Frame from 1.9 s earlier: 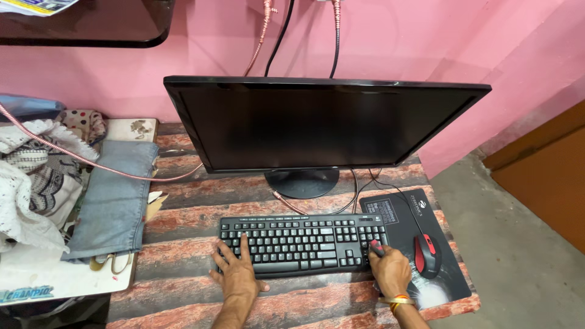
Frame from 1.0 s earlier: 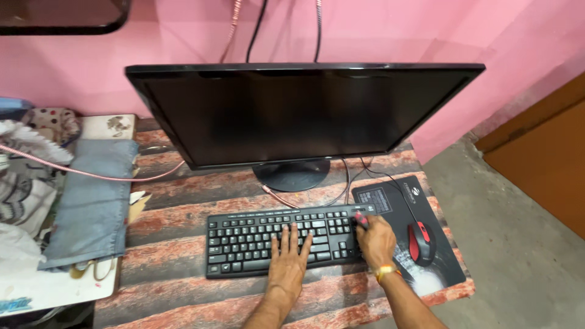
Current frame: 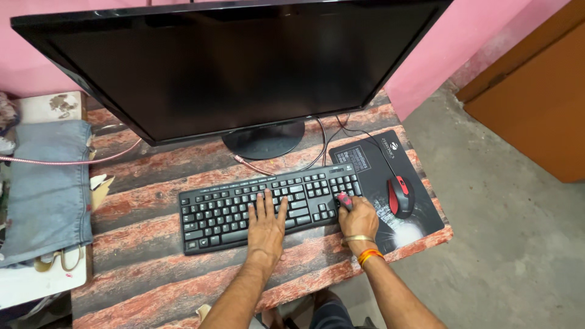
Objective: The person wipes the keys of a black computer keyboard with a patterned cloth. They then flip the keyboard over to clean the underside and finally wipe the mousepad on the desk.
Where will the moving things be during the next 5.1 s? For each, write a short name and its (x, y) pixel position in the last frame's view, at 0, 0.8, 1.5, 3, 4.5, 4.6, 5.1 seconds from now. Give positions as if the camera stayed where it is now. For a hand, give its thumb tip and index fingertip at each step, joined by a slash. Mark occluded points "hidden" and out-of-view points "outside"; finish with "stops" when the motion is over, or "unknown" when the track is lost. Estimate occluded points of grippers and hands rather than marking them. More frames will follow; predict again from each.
dark patterned cloth with red, white and yellow print: (346, 202) (339, 186) (342, 191) (329, 171) (342, 199) (354, 196) (344, 188)
left hand: (283, 261)/(284, 197) (282, 252)/(288, 190) (297, 234)/(288, 183) (298, 227)/(301, 165) (303, 228)/(304, 164) stops
right hand: (343, 206)/(348, 201) (339, 192)/(344, 185) (342, 193)/(346, 191) (331, 176)/(332, 171) (343, 202)/(347, 198) (350, 199)/(353, 194) (345, 193)/(348, 187)

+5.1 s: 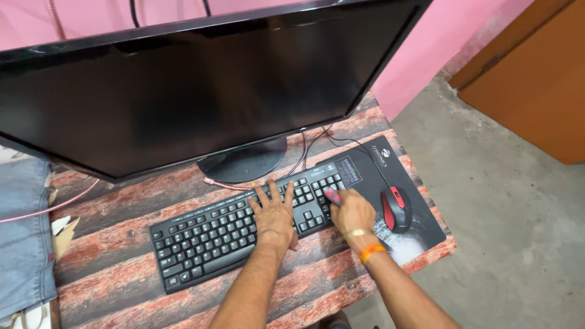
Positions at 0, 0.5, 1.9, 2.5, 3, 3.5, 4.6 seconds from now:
dark patterned cloth with red, white and yellow print: (334, 197) (326, 188) (342, 199) (353, 193) (351, 185) (342, 180) (325, 192)
right hand: (335, 203)/(338, 197) (330, 191)/(332, 186) (345, 205)/(347, 197) (353, 199)/(355, 189) (349, 191)/(353, 180) (350, 179)/(341, 172) (331, 187)/(324, 183)

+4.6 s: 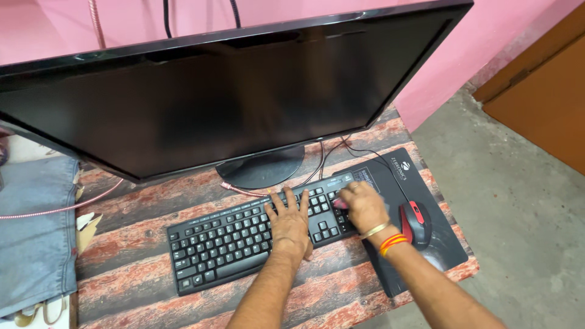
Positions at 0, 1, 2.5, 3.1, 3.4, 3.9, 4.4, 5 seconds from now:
dark patterned cloth with red, white and yellow print: (341, 204) (346, 201) (346, 229) (358, 207) (355, 212) (347, 198) (345, 195) (346, 192)
right hand: (347, 199)/(340, 195) (352, 199)/(346, 193) (356, 229)/(345, 218) (352, 206)/(359, 206) (351, 216)/(359, 211) (348, 205)/(353, 201) (346, 202)/(351, 199) (346, 198)/(353, 195)

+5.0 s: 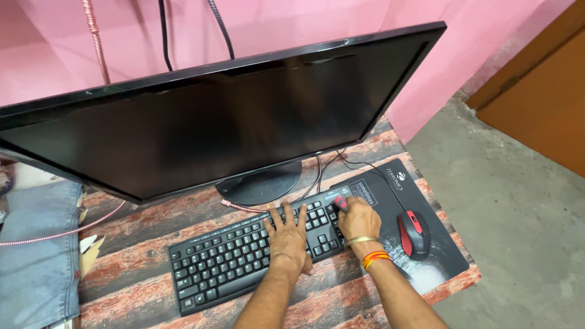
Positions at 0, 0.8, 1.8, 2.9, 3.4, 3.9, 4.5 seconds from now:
dark patterned cloth with red, white and yellow print: (342, 205) (349, 229) (356, 212) (361, 237) (368, 229) (369, 219) (330, 237)
left hand: (309, 274)/(301, 203) (309, 274)/(301, 202) (310, 273)/(301, 202) (355, 281)/(348, 228) (360, 299)/(357, 243) (351, 278)/(336, 221) (283, 282)/(266, 212)
right hand: (342, 210)/(349, 207) (350, 232)/(353, 229) (355, 217)/(360, 214) (360, 240)/(363, 231) (367, 231)/(369, 225) (369, 225)/(373, 213) (343, 238)/(332, 227)

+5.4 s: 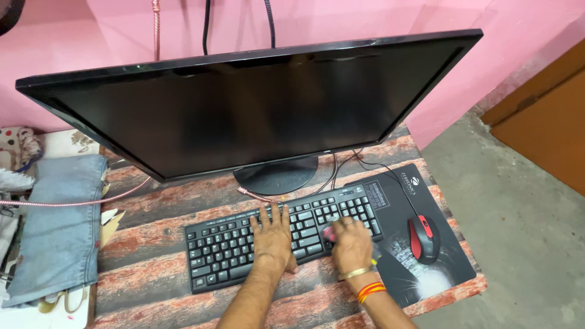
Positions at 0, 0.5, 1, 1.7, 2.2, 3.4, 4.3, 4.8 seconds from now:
dark patterned cloth with red, white and yellow print: (330, 235) (313, 213) (312, 213) (306, 205) (304, 198) (314, 227) (355, 246) (340, 237)
right hand: (341, 232)/(333, 225) (319, 216)/(318, 213) (318, 220)/(319, 216) (311, 211)/(313, 207) (310, 204)/(312, 201) (319, 234)/(321, 225) (354, 249)/(356, 242) (345, 239)/(346, 232)

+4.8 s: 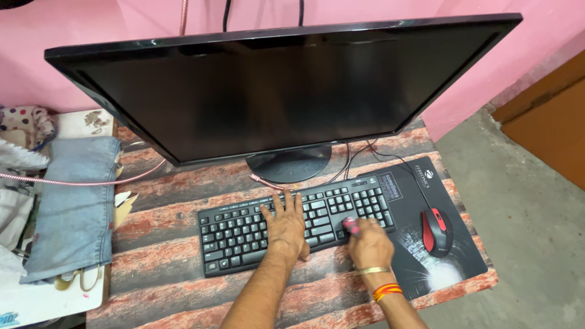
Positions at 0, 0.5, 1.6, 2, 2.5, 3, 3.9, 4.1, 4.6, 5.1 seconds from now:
dark patterned cloth with red, white and yellow print: (351, 227) (349, 218) (332, 221) (298, 216) (320, 203) (320, 207) (340, 214) (325, 232) (320, 256) (331, 251)
left hand: (305, 260)/(295, 192) (304, 259)/(295, 191) (255, 276)/(243, 201) (257, 277)/(243, 201) (256, 276)/(242, 201) (258, 276)/(243, 202) (255, 279)/(244, 204) (274, 261)/(260, 217) (309, 254)/(310, 257) (316, 241)/(322, 243)
right hand: (355, 229)/(356, 222) (358, 221)/(353, 215) (328, 225)/(329, 222) (310, 217)/(305, 212) (329, 202)/(322, 194) (322, 202)/(319, 198) (350, 190)/(340, 196) (342, 211)/(337, 210) (327, 249)/(335, 243) (337, 237)/(349, 216)

